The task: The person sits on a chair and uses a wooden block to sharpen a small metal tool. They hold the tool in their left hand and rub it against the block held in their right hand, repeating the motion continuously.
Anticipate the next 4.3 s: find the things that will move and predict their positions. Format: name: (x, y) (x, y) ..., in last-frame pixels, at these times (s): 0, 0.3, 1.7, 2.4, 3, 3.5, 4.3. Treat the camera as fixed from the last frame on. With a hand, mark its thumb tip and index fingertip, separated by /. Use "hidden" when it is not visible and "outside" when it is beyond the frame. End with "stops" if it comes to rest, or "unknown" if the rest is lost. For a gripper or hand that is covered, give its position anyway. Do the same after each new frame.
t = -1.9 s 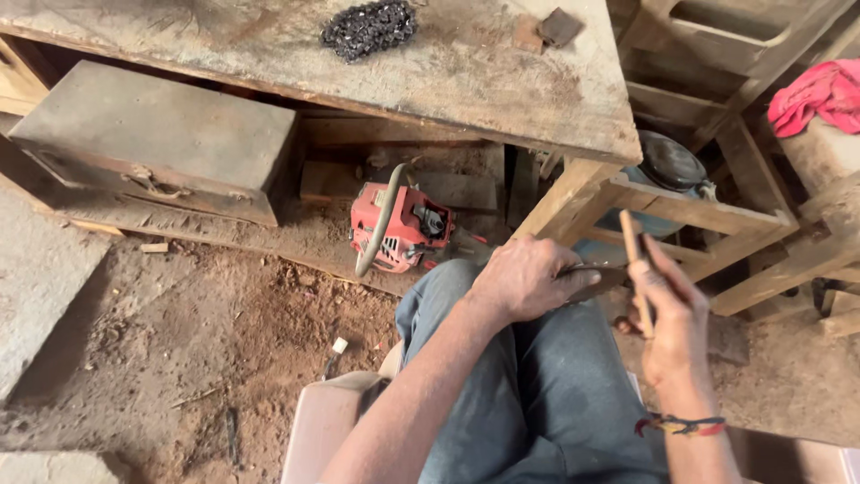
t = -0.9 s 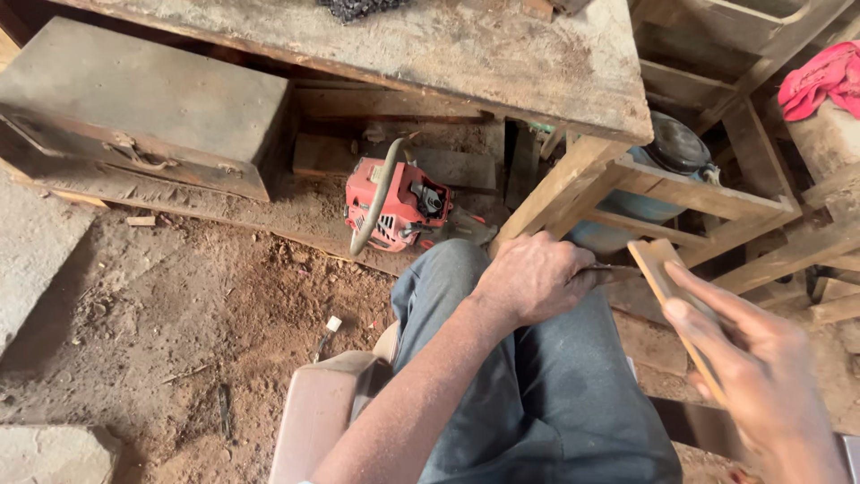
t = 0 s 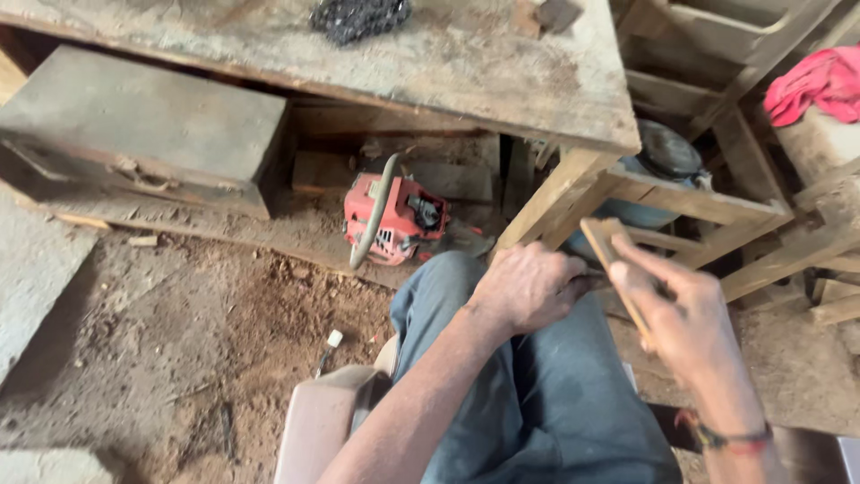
wooden sharpening block: (622, 276) (618, 279) (627, 281) (616, 269) (653, 256) (647, 271) (651, 285)
left hand: (585, 286)/(581, 284) (585, 288)/(569, 289) (583, 276)/(571, 277) (582, 276)/(574, 276) (583, 280)/(575, 277) (600, 277)/(577, 277) (571, 271)/(571, 262)
right hand: (619, 280)/(624, 249) (621, 291)/(624, 260) (622, 285)/(625, 252) (611, 274)/(613, 243) (661, 244)/(651, 220) (657, 268)/(649, 238) (640, 287)/(647, 243)

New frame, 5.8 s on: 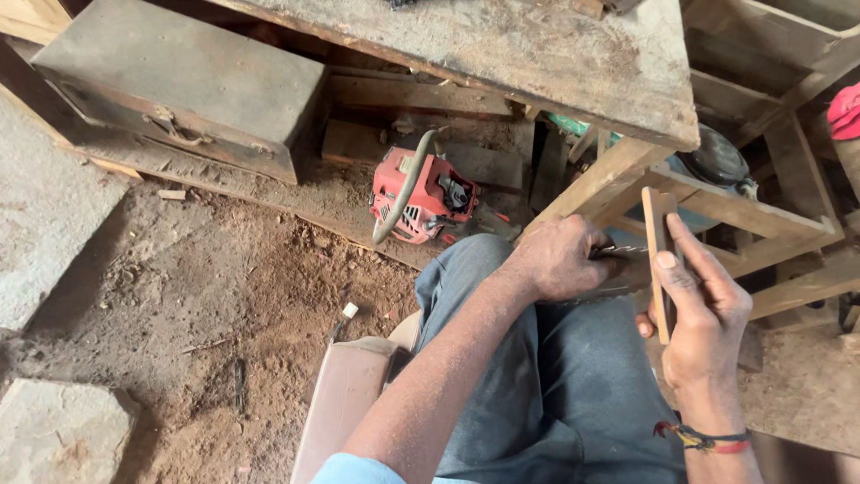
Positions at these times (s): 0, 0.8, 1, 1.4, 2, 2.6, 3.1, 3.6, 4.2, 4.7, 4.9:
wooden sharpening block: (662, 263) (688, 272) (684, 272) (682, 273) (684, 274) (683, 275) (701, 298) (685, 260) (683, 261) (678, 245) (667, 223)
left hand: (620, 271)/(608, 257) (615, 267)/(612, 256) (611, 267)/(612, 255) (626, 267)/(615, 252) (626, 267)/(609, 252) (629, 267)/(610, 254) (638, 264)/(610, 258) (644, 282)/(622, 276) (647, 285)/(617, 284) (641, 271)/(617, 264) (617, 236)/(610, 238)
right hand: (664, 260)/(668, 224) (686, 271)/(697, 234) (685, 272)/(694, 235) (680, 272)/(693, 235) (681, 273)/(696, 234) (676, 274)/(691, 237) (696, 295)/(704, 264) (670, 263)/(691, 226) (667, 266)/(693, 228) (662, 247)/(685, 212) (646, 220)/(670, 188)

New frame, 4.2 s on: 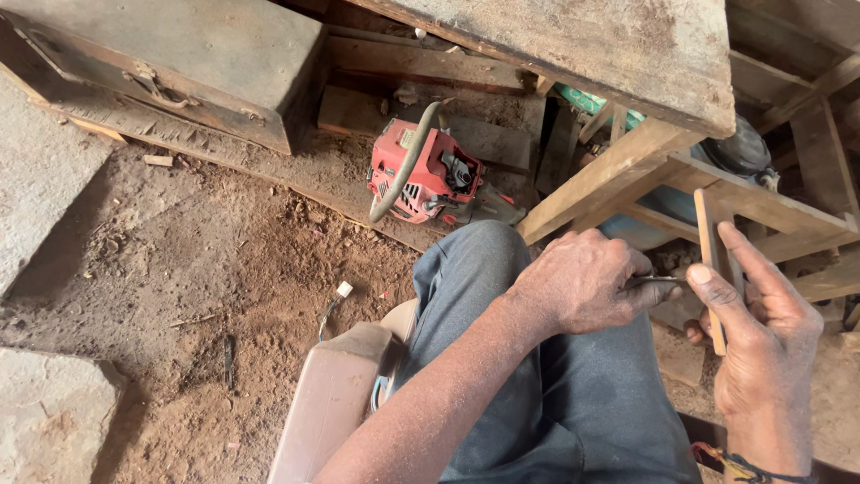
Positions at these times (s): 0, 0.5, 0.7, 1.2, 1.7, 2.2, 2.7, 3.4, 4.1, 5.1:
wooden sharpening block: (711, 272) (707, 254) (696, 229) (680, 204) (677, 205) (680, 208) (683, 209) (701, 290) (687, 266) (692, 298)
circular saw blade: (637, 282) (637, 268) (618, 272) (604, 253) (600, 254) (602, 255) (606, 255) (620, 262) (627, 270) (625, 274)
left hand: (670, 297)/(634, 291) (665, 282)/(636, 269) (642, 241)/(631, 241) (614, 200)/(611, 209) (618, 197)/(609, 210) (634, 187)/(593, 228) (648, 207)/(622, 225) (649, 245)/(649, 229) (637, 257)/(650, 243) (637, 262)/(658, 248)
right hand: (693, 277)/(725, 235) (690, 255)/(717, 217) (674, 225)/(703, 190) (661, 201)/(687, 170) (660, 202)/(686, 169) (662, 203)/(688, 173) (663, 209)/(691, 176) (692, 301)/(710, 264) (678, 270)/(700, 228) (676, 290)/(698, 250)

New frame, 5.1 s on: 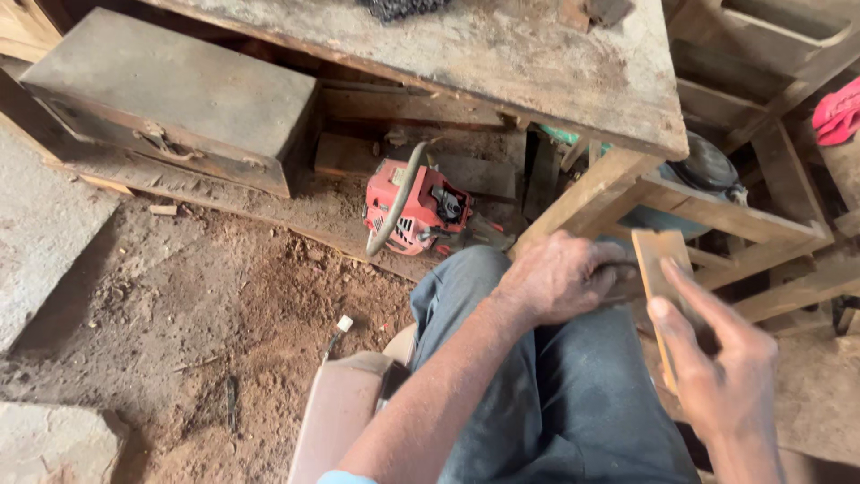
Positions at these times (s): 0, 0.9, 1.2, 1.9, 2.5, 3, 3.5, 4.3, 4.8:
wooden sharpening block: (669, 304) (671, 290) (674, 306) (665, 284) (672, 307) (695, 290) (702, 317) (685, 313) (693, 326)
left hand: (616, 274)/(635, 260) (622, 272)/(633, 260) (626, 270)/(634, 258) (625, 271)/(633, 264) (619, 272)/(624, 261) (625, 279)/(621, 268) (631, 278)/(625, 266) (632, 290)/(618, 284) (631, 292)/(613, 289)
right hand: (653, 297)/(669, 260) (653, 290)/(668, 252) (659, 287)/(676, 248) (657, 287)/(673, 249) (650, 288)/(665, 249) (697, 301)/(703, 262) (692, 321)/(699, 279) (673, 304)/(678, 269) (675, 311)/(682, 277)

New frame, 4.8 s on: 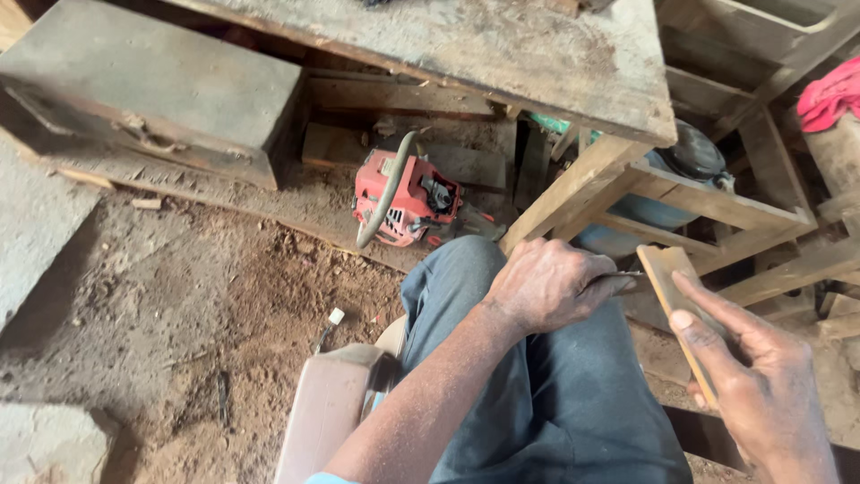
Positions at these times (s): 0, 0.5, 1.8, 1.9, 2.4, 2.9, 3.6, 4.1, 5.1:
wooden sharpening block: (685, 320) (677, 301) (668, 286) (668, 285) (682, 311) (694, 264) (683, 283) (660, 289) (661, 274)
left hand: (623, 287)/(606, 284) (622, 288)/(606, 282) (624, 288)/(609, 286) (621, 288)/(613, 280) (625, 282)/(609, 279) (630, 281)/(605, 281) (632, 262)/(620, 253) (622, 261)/(616, 251) (622, 260)/(619, 254)
right hand: (667, 306)/(673, 270) (669, 304)/(675, 273) (668, 292)/(668, 260) (669, 288)/(670, 256) (673, 302)/(680, 270) (702, 268)/(702, 233) (685, 283)/(695, 239) (651, 289)/(666, 251) (658, 281)/(671, 242)

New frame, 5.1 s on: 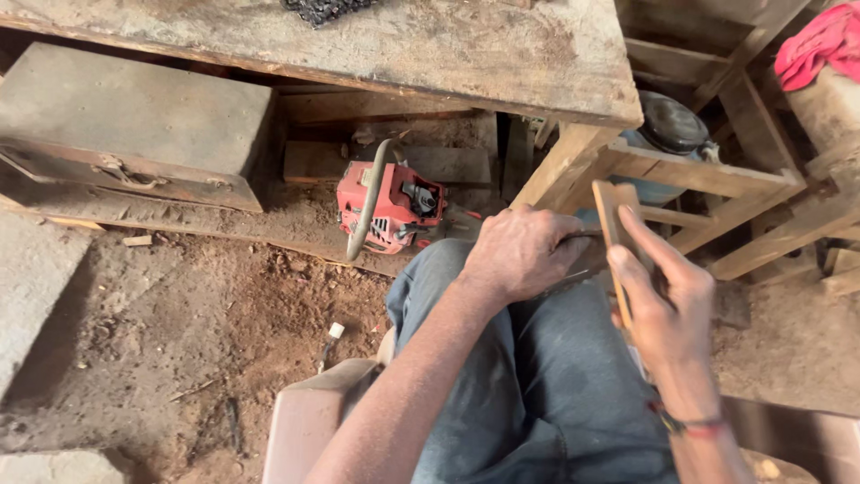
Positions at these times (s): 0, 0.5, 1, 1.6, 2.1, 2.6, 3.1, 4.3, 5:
wooden sharpening block: (622, 251) (625, 270) (627, 274) (611, 239) (617, 247) (632, 270) (636, 280) (635, 282) (617, 252)

